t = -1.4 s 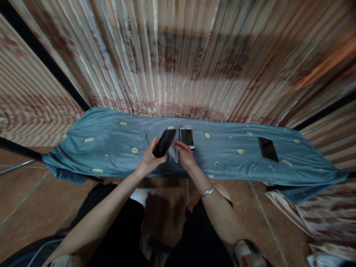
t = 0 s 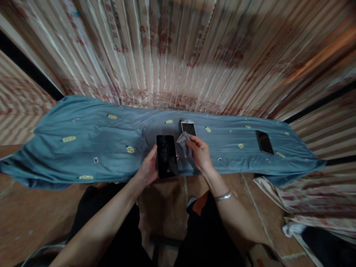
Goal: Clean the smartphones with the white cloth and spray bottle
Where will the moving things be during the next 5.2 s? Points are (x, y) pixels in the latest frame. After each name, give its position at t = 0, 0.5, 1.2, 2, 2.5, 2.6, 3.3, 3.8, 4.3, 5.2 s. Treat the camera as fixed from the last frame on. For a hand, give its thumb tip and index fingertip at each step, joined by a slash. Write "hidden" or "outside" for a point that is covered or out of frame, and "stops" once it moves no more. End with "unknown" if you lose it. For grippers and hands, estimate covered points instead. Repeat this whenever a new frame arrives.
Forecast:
black smartphone with cracked screen: (167, 156) (160, 157) (162, 163) (163, 155) (159, 150) (157, 148) (152, 144) (155, 144) (161, 148) (162, 158)
white cloth: (184, 141) (158, 154) (157, 148) (169, 144) (165, 153) (163, 155) (157, 160) (151, 163) (157, 146) (158, 139)
left hand: (158, 143)/(173, 147) (150, 144)/(170, 149) (157, 150)/(165, 146) (155, 142)/(170, 140) (152, 140)/(165, 140) (150, 139)/(164, 139) (136, 134)/(160, 133) (141, 139)/(163, 137) (152, 142)/(164, 137) (160, 145)/(162, 138)
right hand: (184, 141)/(184, 136) (164, 167)/(150, 155) (164, 160)/(152, 148) (172, 148)/(169, 133) (167, 155)/(163, 144) (166, 158)/(162, 146) (161, 166)/(156, 155) (154, 168)/(148, 156) (159, 158)/(153, 146) (161, 151)/(159, 135)

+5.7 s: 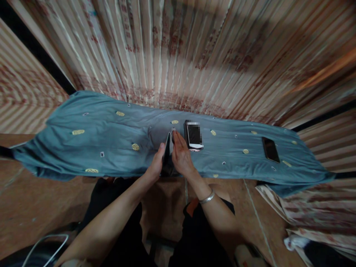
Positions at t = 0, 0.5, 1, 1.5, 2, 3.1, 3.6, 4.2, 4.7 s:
black smartphone with cracked screen: (168, 154) (166, 155) (165, 160) (164, 158) (164, 156) (158, 144) (158, 146) (156, 143) (161, 149)
white cloth: (172, 139) (174, 141) (169, 138) (161, 143) (170, 139) (153, 158) (156, 161) (169, 160) (173, 150)
left hand: (164, 142)/(172, 139) (158, 141)/(175, 139) (159, 143)/(174, 140) (158, 142)/(170, 139) (157, 141)/(172, 137) (143, 136)/(165, 133) (142, 134)/(163, 131) (143, 134)/(161, 133) (155, 140)/(167, 140)
right hand: (173, 145)/(171, 130) (176, 145)/(174, 132) (171, 150)/(167, 134) (169, 154)/(160, 140) (174, 149)/(169, 134) (160, 172)/(146, 158) (161, 171)/(148, 168) (173, 162)/(164, 154) (175, 157)/(169, 146)

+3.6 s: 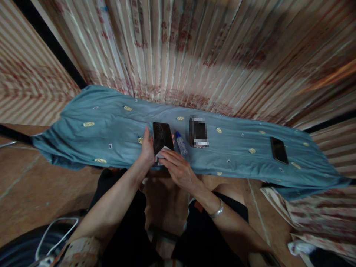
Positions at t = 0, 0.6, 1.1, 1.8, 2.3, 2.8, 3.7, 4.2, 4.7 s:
black smartphone with cracked screen: (163, 140) (161, 138) (166, 143) (173, 153) (173, 159) (171, 158) (167, 151) (163, 138) (161, 137)
white cloth: (161, 154) (173, 154) (178, 145) (183, 136) (176, 134) (172, 138) (167, 142) (157, 152) (161, 151)
left hand: (148, 128)/(169, 126) (149, 129)/(166, 128) (160, 135)/(172, 135) (167, 142)/(182, 145) (168, 142)/(183, 146) (168, 140)/(180, 140) (161, 138)/(179, 138) (148, 130)/(168, 129) (149, 127)/(169, 128)
right hand: (166, 164)/(153, 160) (177, 156)/(169, 148) (180, 152)/(174, 141) (185, 142)/(180, 134) (181, 145)/(173, 133) (179, 148)/(168, 138) (174, 154)/(163, 143) (165, 164)/(151, 156) (169, 161)/(156, 158)

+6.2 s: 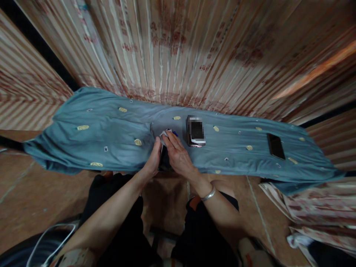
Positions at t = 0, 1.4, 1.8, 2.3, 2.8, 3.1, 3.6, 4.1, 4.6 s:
black smartphone with cracked screen: (165, 152) (164, 151) (164, 148) (158, 144) (162, 146) (155, 140) (150, 138) (154, 140) (154, 140)
white cloth: (164, 137) (171, 139) (172, 138) (165, 145) (169, 139) (162, 147) (160, 157) (161, 159) (158, 155)
left hand: (159, 136)/(170, 133) (163, 138)/(173, 142) (160, 137)/(171, 136) (151, 133)/(164, 133) (155, 135)/(167, 133) (147, 131)/(159, 130) (140, 129)/(153, 128) (143, 131)/(158, 129) (138, 131)/(162, 130)
right hand: (171, 149)/(161, 136) (175, 141)/(169, 127) (174, 140)/(173, 127) (168, 148)/(164, 135) (171, 142)/(169, 131) (165, 150)/(162, 137) (166, 159)/(157, 145) (165, 157)/(159, 150) (162, 157)/(155, 152)

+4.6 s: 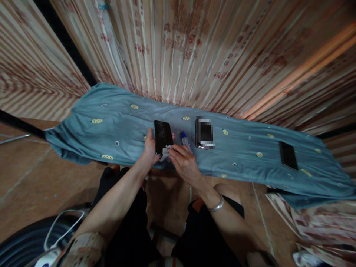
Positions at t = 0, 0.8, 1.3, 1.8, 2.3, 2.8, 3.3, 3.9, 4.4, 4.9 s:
black smartphone with cracked screen: (163, 138) (162, 133) (159, 129) (167, 136) (174, 142) (179, 144) (174, 145) (168, 143) stops
white cloth: (166, 153) (160, 154) (161, 148) (166, 126) (173, 127) (181, 132) (178, 132) (166, 135) stops
left hand: (149, 128)/(171, 129) (147, 124)/(168, 127) (152, 123)/(162, 120) unknown
right hand: (170, 155)/(163, 150) (162, 153)/(158, 145) (161, 146)/(158, 140) (167, 124)/(166, 121) (178, 121)/(174, 122) (183, 125)/(180, 126) (181, 132)/(178, 123) (168, 145)/(160, 131) (169, 144)/(162, 129) (172, 139)/(168, 126)

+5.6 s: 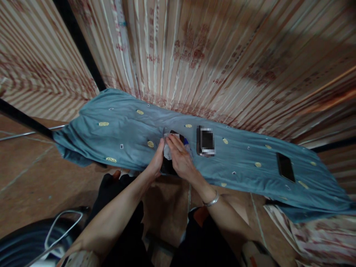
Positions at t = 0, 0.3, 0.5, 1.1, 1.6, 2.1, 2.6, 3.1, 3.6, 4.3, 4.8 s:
black smartphone with cracked screen: (170, 154) (170, 155) (170, 152) (169, 148) (166, 144) (162, 142) (158, 141) (165, 147) (171, 152) (174, 161) (173, 161)
white cloth: (167, 149) (169, 146) (172, 143) (166, 149) (160, 157) (161, 156) (164, 156) (171, 151) (178, 146) (175, 146) (171, 150)
left hand: (163, 139)/(174, 137) (164, 138)/(175, 134) (163, 137)/(177, 135) (159, 137)/(176, 137) (153, 134)/(174, 139) (147, 132)/(170, 134) (145, 132)/(166, 133) (157, 137)/(175, 138) (162, 141)/(179, 141) (169, 147)/(182, 144) (166, 143)/(179, 143)
right hand: (173, 151)/(164, 137) (174, 149)/(167, 135) (177, 146)/(172, 134) (171, 154)/(162, 141) (165, 164)/(155, 151) (167, 163)/(156, 154) (169, 160)/(159, 152) (175, 151)/(168, 144) (183, 146)/(176, 139) (180, 146)/(173, 138) (174, 151)/(167, 145)

